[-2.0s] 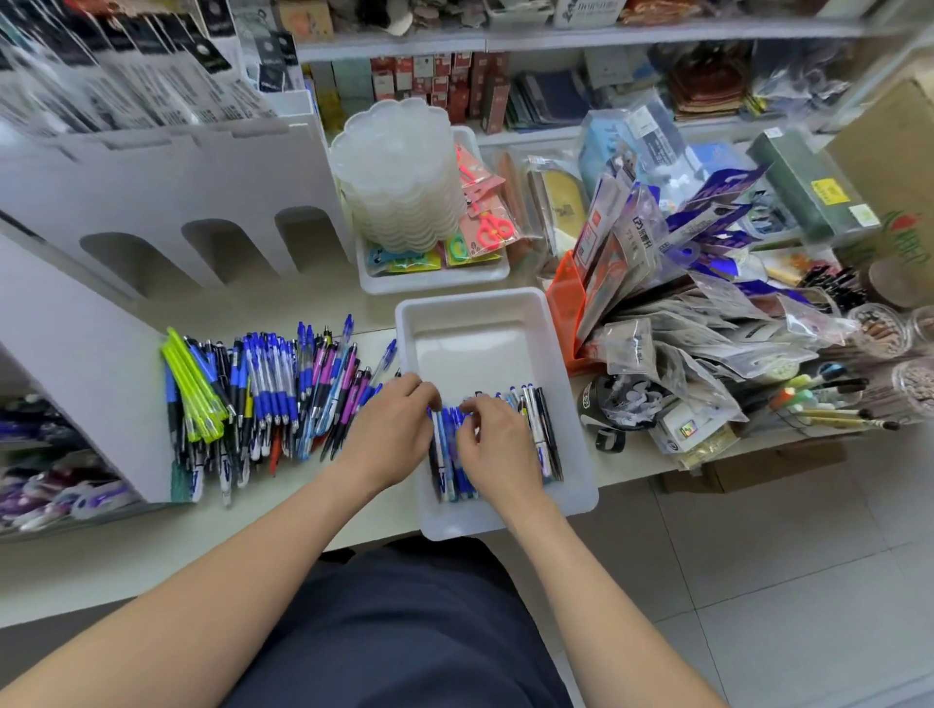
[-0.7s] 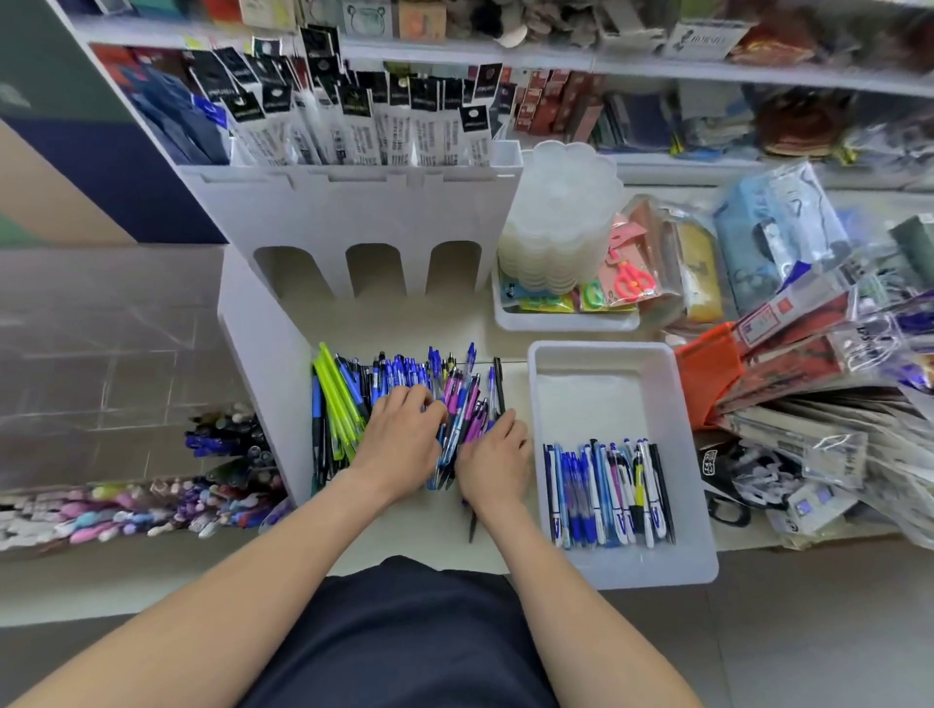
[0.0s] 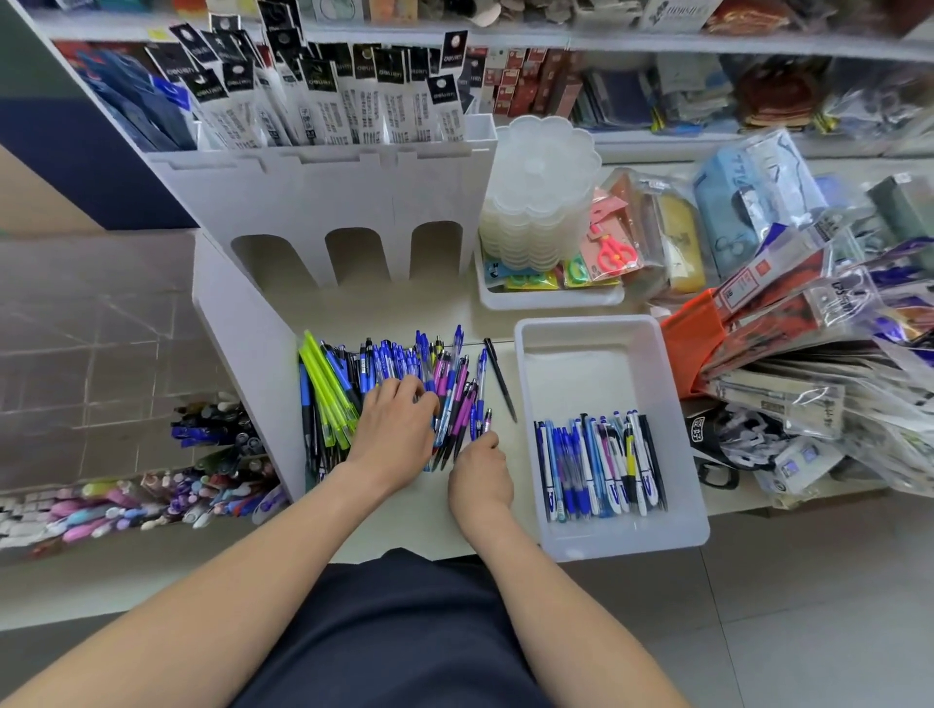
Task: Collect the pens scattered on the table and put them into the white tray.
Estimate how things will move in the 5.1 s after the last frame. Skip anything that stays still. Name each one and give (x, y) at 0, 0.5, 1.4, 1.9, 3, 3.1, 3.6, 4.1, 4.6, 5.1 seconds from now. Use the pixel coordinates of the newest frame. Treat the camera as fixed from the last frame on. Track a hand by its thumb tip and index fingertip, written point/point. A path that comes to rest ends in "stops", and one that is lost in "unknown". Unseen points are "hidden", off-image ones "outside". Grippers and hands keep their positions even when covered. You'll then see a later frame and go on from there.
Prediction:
bunch of blue and purple pens: (458, 397) (460, 403) (457, 382) (445, 379) (478, 402) (495, 395) (581, 411) (570, 444) (577, 463) (574, 462)
left hand: (423, 422)/(429, 411) (420, 432)/(427, 417) (405, 424)/(402, 391) (401, 423)/(401, 392) (450, 348)/(430, 309) (466, 315)/(444, 279) (590, 363)/(587, 323) (557, 452)/(559, 410) (556, 452)/(577, 424) (543, 462)/(548, 450)
right hand: (472, 464)/(489, 452) (467, 470)/(485, 479) (453, 386)/(498, 362) (425, 373)/(473, 376) (470, 409)/(472, 394) (490, 409)/(492, 395) (572, 438)/(579, 422) (555, 463)/(562, 445) (597, 472)/(602, 456) (591, 473)/(609, 455)

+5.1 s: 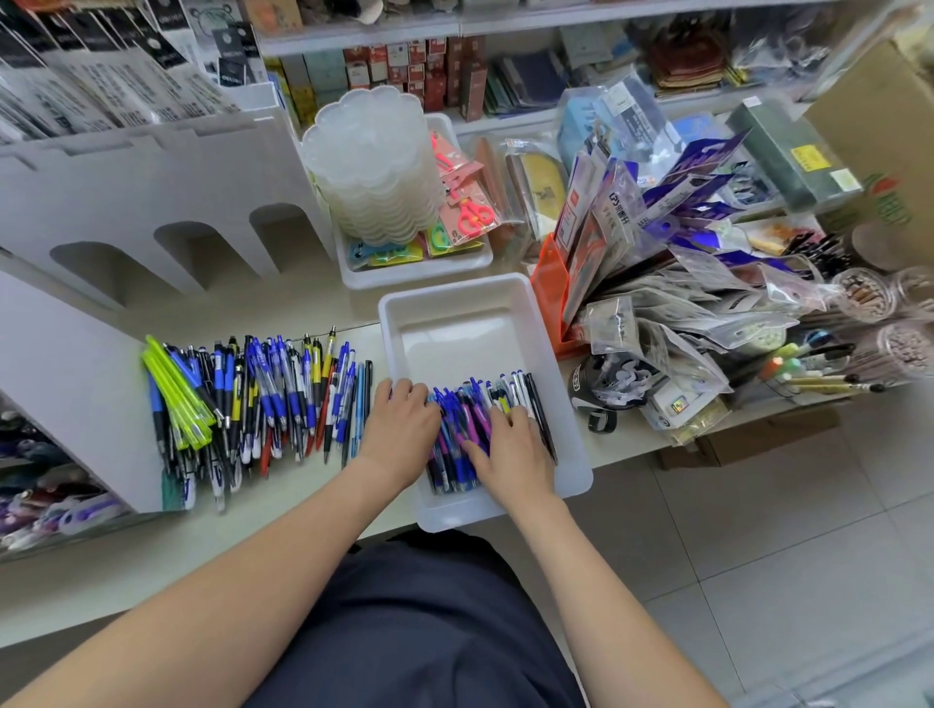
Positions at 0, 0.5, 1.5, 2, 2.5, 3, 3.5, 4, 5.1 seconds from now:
bunch of green and blue pens: hidden hidden (281, 382) (277, 380) (295, 385) (318, 395) (359, 385) (474, 413) (481, 426)
left hand: (420, 434)/(424, 421) (439, 433)/(450, 414) (205, 408)/(174, 370) (220, 418)/(199, 383) (216, 435)/(213, 389) (217, 422)/(237, 391) (283, 362)/(305, 348) (430, 424)/(434, 361) (447, 418)/(454, 360)
right hand: (469, 437)/(491, 418) (487, 435)/(504, 419) (243, 385)/(303, 359) (195, 392)/(302, 358) (248, 389)/(300, 361) (271, 394)/(302, 375) (330, 377)/(329, 381) (472, 416)/(495, 400) (512, 427)/(517, 416)

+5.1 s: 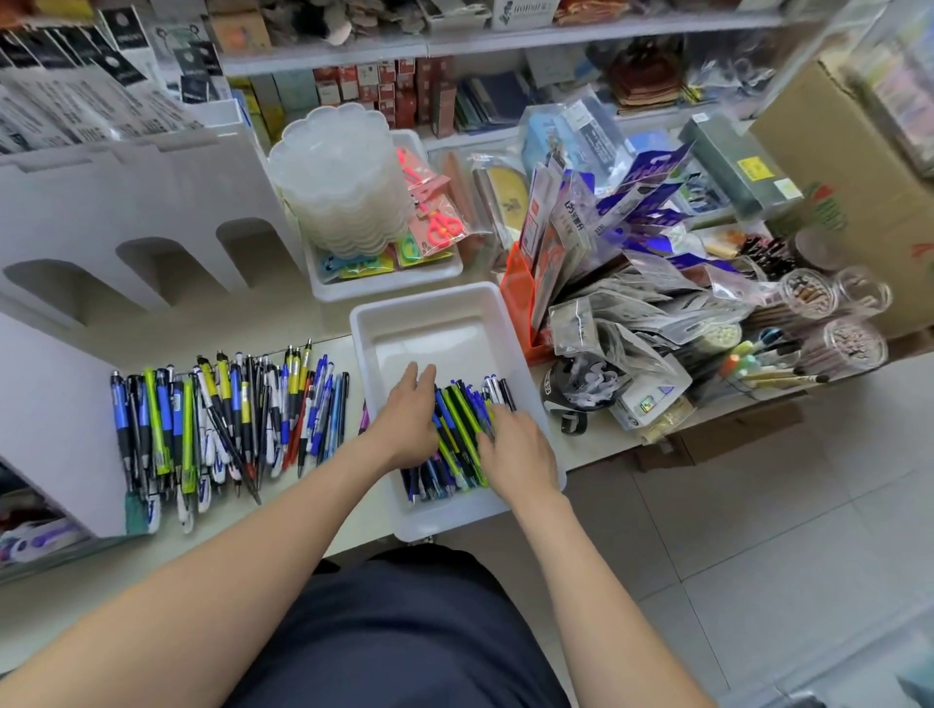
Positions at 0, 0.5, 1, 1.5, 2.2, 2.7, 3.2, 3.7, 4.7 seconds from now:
bunch of green and blue pens: (457, 434) (466, 434) (434, 438) (469, 433) (469, 433) (469, 433) (469, 433) (469, 433) hidden
bunch of yellow, blue and red pens: (312, 409) (312, 409) (312, 409) (309, 402) (296, 400) (300, 407) (304, 399) (397, 375) (439, 435)
left hand: (421, 426)/(427, 368) (457, 446)/(448, 384) (400, 411)/(416, 394) (246, 455)/(247, 425) (220, 445)/(226, 405) (221, 445)/(226, 414) (210, 382)/(234, 367) (364, 367)/(387, 320) (404, 429)/(423, 387)
right hand: (486, 432)/(491, 421) (479, 446)/(480, 431) (450, 420)/(437, 417) (305, 454)/(338, 418) (273, 413)/(323, 399) (293, 431)/(316, 408) (274, 425)/(289, 416) (372, 412)/(382, 384) (426, 443)/(459, 414)

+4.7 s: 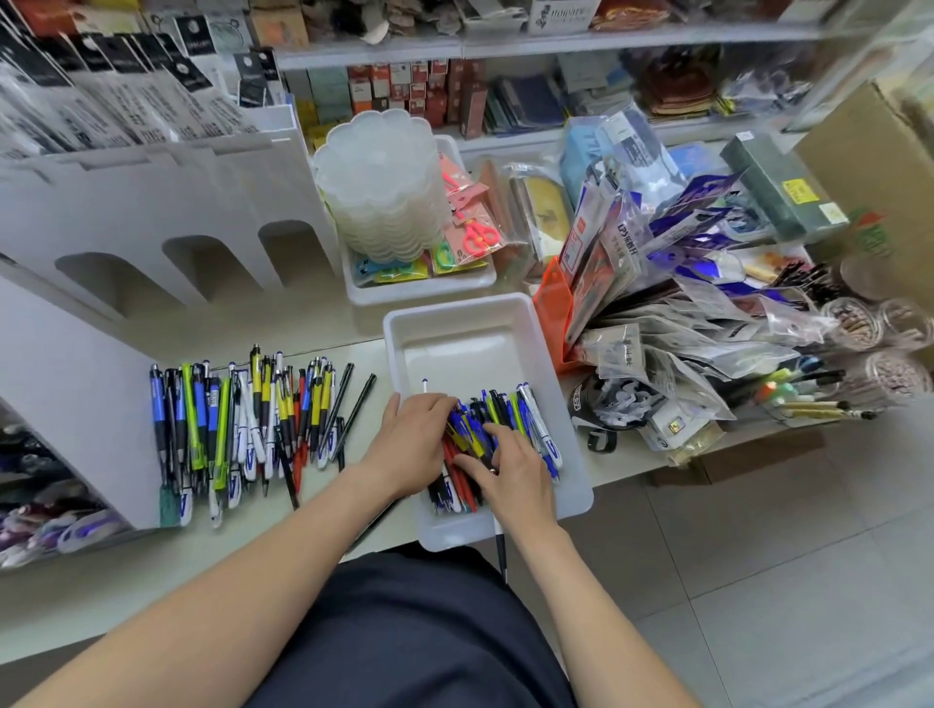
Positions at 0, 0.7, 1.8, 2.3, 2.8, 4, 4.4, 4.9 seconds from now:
left hand: (434, 438)/(453, 397) (446, 438)/(460, 398) (451, 443)/(442, 406) (455, 481)/(457, 394) (457, 484)/(462, 402) (270, 464)/(279, 442) (245, 477)/(249, 429) (242, 457)/(256, 420)
right hand: (456, 454)/(488, 425) (497, 400)/(515, 384) (490, 449)/(501, 434) (470, 465)/(507, 413) (496, 447)/(509, 405) (356, 463)/(364, 429) (303, 407)/(364, 410) (292, 426)/(345, 401)

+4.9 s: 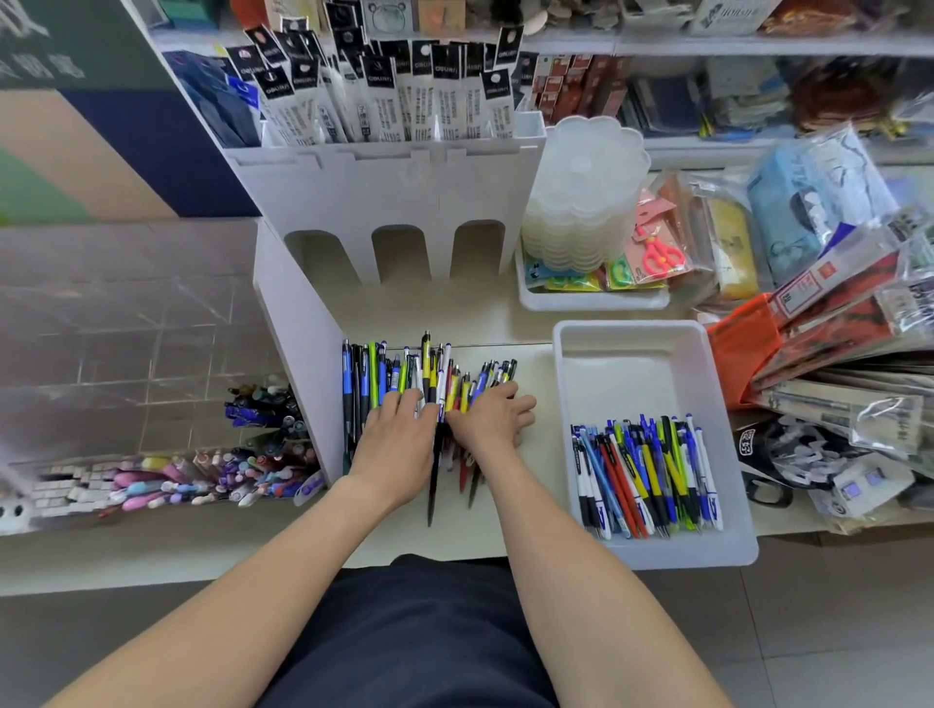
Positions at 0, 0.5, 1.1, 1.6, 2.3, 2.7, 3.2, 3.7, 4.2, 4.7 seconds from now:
bunch of black and yellow pens: (479, 401) (485, 395) (528, 389) (602, 354) (609, 377) (631, 375) (621, 379) (623, 377) stops
left hand: (419, 441)/(430, 407) (419, 433)/(429, 407) (500, 353)/(516, 317) (563, 384)/(559, 339) (566, 418)/(567, 368) (569, 417)/(568, 367) (569, 418)/(564, 368) (606, 412)/(586, 381) (625, 409)/(607, 366) (615, 409)/(610, 387)
right hand: (449, 417)/(499, 401) (476, 411)/(508, 396) (517, 430)/(523, 392) (604, 367)/(605, 350) (630, 393)/(632, 362) (585, 401)/(574, 364) (615, 384)/(599, 356) (656, 390)/(648, 369) (670, 401)/(663, 374) (660, 426)/(646, 410)

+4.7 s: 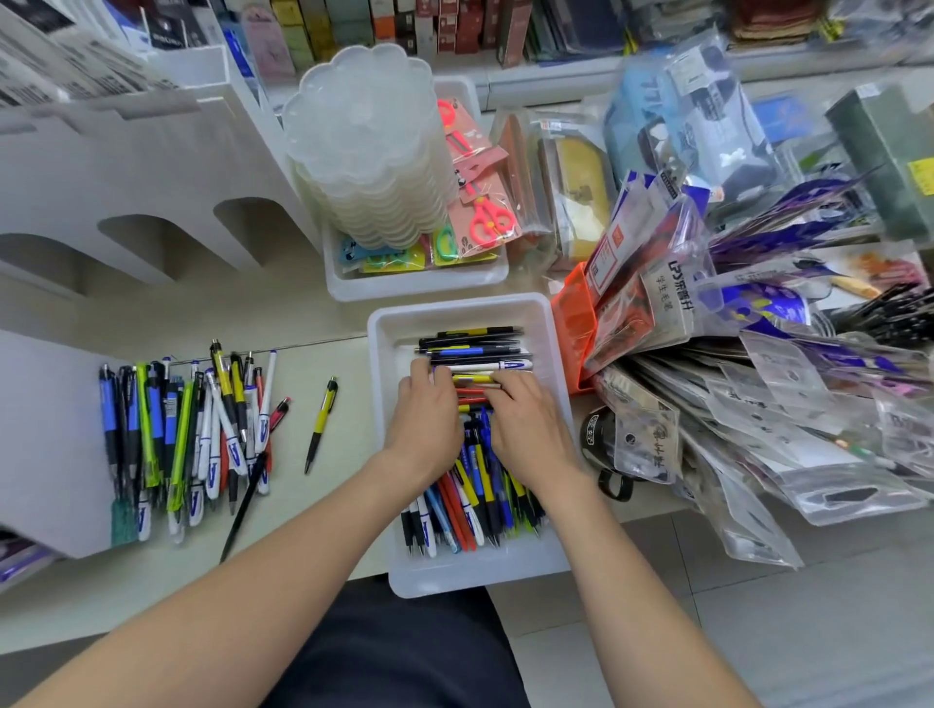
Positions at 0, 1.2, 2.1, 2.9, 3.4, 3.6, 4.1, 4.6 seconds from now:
bunch of white and multicolored pens: (236, 426) (236, 426) (236, 426) (236, 426) (270, 418) (270, 420) (272, 422) (282, 423)
yellow and black pen: (321, 423) (321, 423) (321, 423) (328, 412) (331, 413) (323, 414) (327, 415) (344, 410)
left hand: (447, 407)/(445, 381) (436, 407)/(437, 349) (420, 387)/(436, 335) (174, 489)/(179, 443) (178, 487)/(175, 436) (182, 483)/(181, 428) (233, 480)/(201, 491) (234, 522)/(229, 522)
right hand: (503, 419)/(491, 401) (489, 396)/(487, 369) (480, 376)/(465, 353) (254, 487)/(285, 496) (240, 496)/(266, 501) (229, 496)/(261, 490) (274, 444)/(326, 432) (321, 464)/(336, 434)

